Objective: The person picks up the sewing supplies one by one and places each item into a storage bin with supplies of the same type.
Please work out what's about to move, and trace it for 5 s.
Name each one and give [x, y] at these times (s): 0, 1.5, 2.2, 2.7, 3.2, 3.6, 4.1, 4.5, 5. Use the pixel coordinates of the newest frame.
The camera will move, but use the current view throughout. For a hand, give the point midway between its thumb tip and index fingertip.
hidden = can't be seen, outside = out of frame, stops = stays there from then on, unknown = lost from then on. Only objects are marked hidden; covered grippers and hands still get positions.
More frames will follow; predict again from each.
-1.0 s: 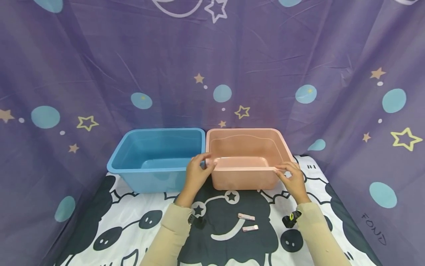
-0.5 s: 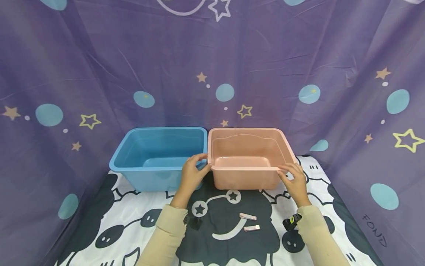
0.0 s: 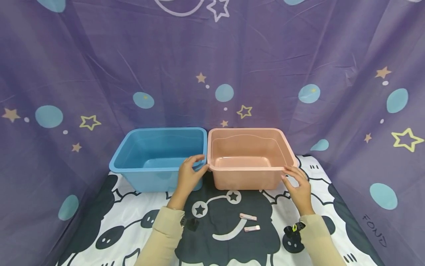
left hand: [202, 161] [190, 163] [182, 162] [174, 163] [169, 163] [167, 164] [164, 167] stops
right hand: [278, 175] [253, 220] [250, 226] stops

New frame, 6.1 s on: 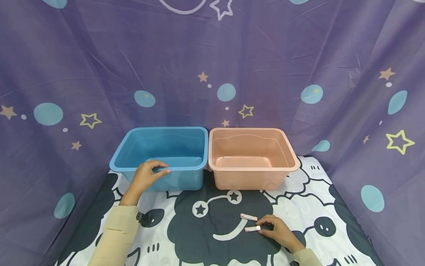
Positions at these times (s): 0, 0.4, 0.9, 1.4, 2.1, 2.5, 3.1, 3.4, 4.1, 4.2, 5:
small pink and white tube: [252, 228] [252, 228] [252, 228] [253, 228] [253, 227] [253, 226] [252, 225] [251, 224] [248, 221] [247, 221] [243, 218]
right hand: [252, 228] [252, 228] [252, 229] [252, 229] [252, 228] [253, 227] [252, 226] [251, 225] [248, 222] [247, 221] [243, 218]

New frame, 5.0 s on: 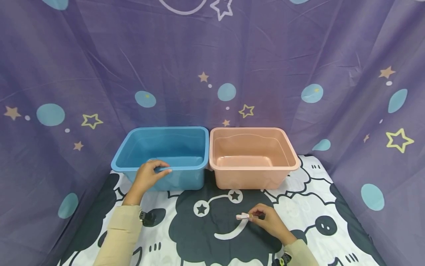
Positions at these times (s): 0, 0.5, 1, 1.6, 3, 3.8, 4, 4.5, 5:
small pink and white tube: [244, 216] [240, 214] [237, 210] [232, 204] [218, 191] [214, 175] [213, 173] [208, 169] [205, 165]
right hand: [244, 216] [240, 214] [237, 210] [232, 204] [219, 191] [216, 175] [214, 174] [210, 169] [206, 165]

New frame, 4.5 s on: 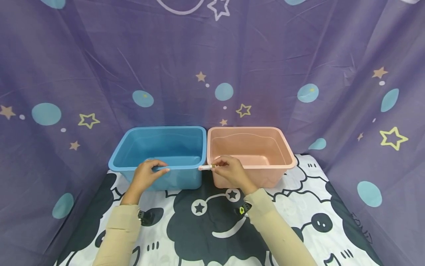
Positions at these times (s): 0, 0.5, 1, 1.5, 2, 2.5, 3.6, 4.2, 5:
small pink and white tube: [206, 168] [203, 164] [199, 164] [195, 160] [192, 158] [191, 157] hidden hidden hidden
right hand: [208, 168] [204, 164] [199, 164] [197, 160] [192, 159] [192, 157] [190, 156] [197, 158] [206, 176]

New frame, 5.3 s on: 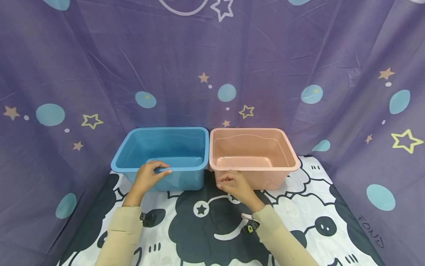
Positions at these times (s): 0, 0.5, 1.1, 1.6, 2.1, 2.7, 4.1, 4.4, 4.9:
right hand: [214, 184] [219, 192] [229, 200] [235, 205] [240, 208] [245, 210] [245, 217] stops

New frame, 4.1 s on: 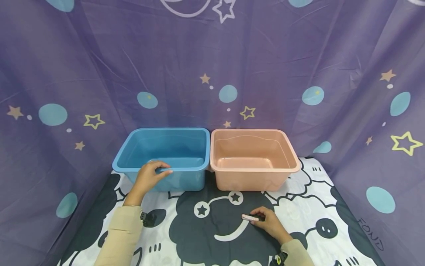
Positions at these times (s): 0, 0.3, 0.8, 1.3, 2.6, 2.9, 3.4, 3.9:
small pink and white tube: [250, 218] [250, 218] [250, 218] [250, 218] [247, 210] [246, 205] [241, 197] [236, 189]
right hand: [245, 218] [246, 219] [246, 219] [246, 219] [243, 212] [242, 207] [238, 199] [233, 191]

